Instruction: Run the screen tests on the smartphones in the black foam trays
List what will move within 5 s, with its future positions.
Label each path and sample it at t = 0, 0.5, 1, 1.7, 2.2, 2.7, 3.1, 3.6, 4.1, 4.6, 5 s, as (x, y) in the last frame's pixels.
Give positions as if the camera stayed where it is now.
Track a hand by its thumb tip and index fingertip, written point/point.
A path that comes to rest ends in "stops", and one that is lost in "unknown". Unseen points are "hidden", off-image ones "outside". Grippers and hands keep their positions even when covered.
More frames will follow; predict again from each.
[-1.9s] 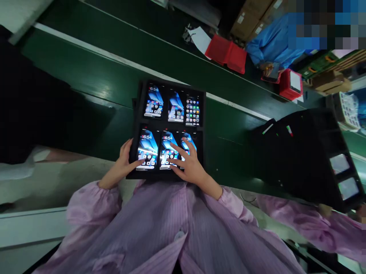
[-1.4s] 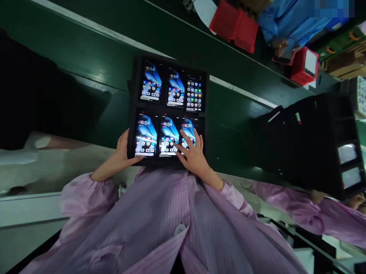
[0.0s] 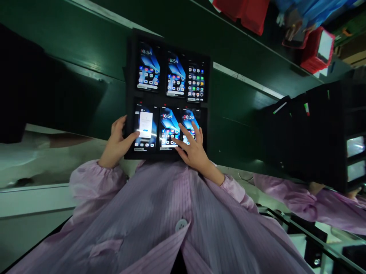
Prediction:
black foam tray with six smartphones: (169, 100) (169, 101) (167, 100) (167, 100) (168, 100) (167, 101) (167, 101) (168, 101) (169, 102) (172, 109) (171, 110)
left hand: (137, 132)/(129, 116) (137, 129)/(127, 114) (140, 128)/(129, 110) (147, 128)/(127, 105) (138, 126)/(126, 106) (152, 126)/(123, 98) (144, 123)/(124, 99) (143, 122)/(125, 100) (140, 121)/(127, 101) (144, 88)/(132, 69) (146, 96)/(134, 73)
right hand: (175, 147)/(169, 139) (196, 145)/(191, 145) (186, 140)/(184, 132) (191, 137)/(189, 130) (188, 139)/(186, 129) (194, 136)/(191, 128) (194, 136)/(192, 127) (168, 142)/(165, 133) (165, 140)/(164, 130) (177, 108)/(176, 102) (180, 103)/(178, 97)

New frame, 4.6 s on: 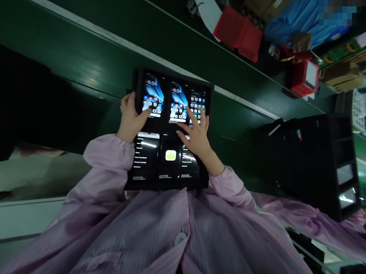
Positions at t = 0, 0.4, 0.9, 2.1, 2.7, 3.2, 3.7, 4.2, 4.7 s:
left hand: (145, 111)/(134, 92) (146, 118)/(136, 95) (149, 113)/(135, 95) (145, 98)/(138, 87) (145, 99)/(138, 88) (146, 99)/(139, 88) (146, 98)/(138, 87) (145, 96)/(140, 86) (156, 102)/(142, 87)
right hand: (176, 131)/(175, 124) (180, 126)/(178, 119) (198, 135)/(195, 129) (196, 126)/(193, 130) (201, 120)/(196, 117) (202, 116)/(199, 113) (191, 115)/(190, 110) (166, 114)/(167, 105) (188, 116)/(186, 106)

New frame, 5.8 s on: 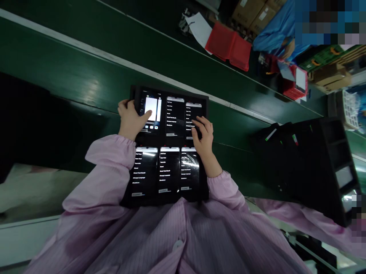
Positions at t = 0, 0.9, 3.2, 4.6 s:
right hand: (192, 127)/(188, 121) (178, 112)/(178, 106) (192, 159)/(185, 155) (190, 163)/(184, 158)

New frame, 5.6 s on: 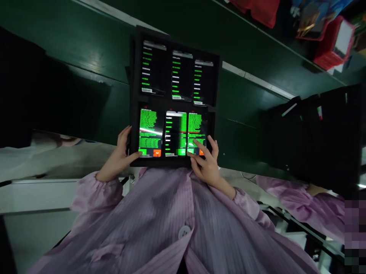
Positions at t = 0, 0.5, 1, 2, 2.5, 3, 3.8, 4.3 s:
black foam tray with six smartphones: (175, 104) (176, 104) (176, 105) hidden hidden (176, 116) stops
right hand: (188, 158)/(183, 154) (190, 157)/(184, 155) (191, 156)/(184, 154) (201, 150)/(193, 142) (202, 104)/(194, 101) (202, 86)/(194, 85) (209, 84)/(204, 80) (212, 86)/(205, 81)

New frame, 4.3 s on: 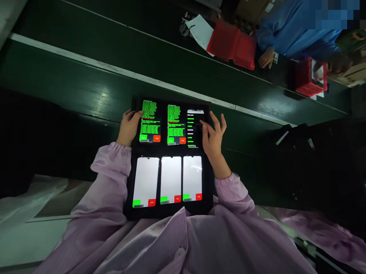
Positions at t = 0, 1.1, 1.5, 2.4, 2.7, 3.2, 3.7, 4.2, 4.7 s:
left hand: (138, 110)/(140, 111) (139, 133)/(135, 120) (139, 133)/(135, 120) (140, 132)/(134, 121) (140, 132)/(133, 121) (140, 132)/(134, 122) (140, 132)/(134, 121) (140, 134)/(134, 122) (137, 135)/(136, 120)
right hand: (203, 126)/(197, 120) (192, 148)/(187, 147) (193, 147)/(187, 146) (197, 136)/(195, 129) (195, 131)/(195, 121) (203, 137)/(200, 130) (194, 146)/(190, 141) (171, 149)/(169, 143) (185, 139)/(181, 133)

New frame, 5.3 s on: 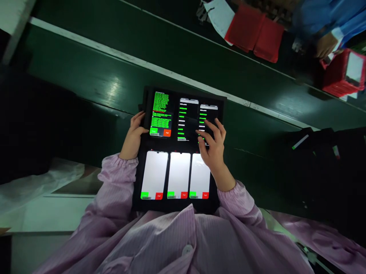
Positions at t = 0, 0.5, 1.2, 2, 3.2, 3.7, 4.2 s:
black foam tray with six smartphones: (181, 147) (181, 147) (179, 148) (177, 141) (179, 144) stops
left hand: (145, 128)/(147, 114) (148, 128)/(147, 114) (147, 126)/(148, 115) (145, 147)/(144, 137) (149, 149)/(147, 140) stops
right hand: (198, 136)/(192, 131) (198, 136)/(192, 132) (204, 140)/(198, 137) (210, 143)/(205, 137) (210, 134)/(204, 129) (209, 137)/(202, 132) (207, 138)/(201, 132)

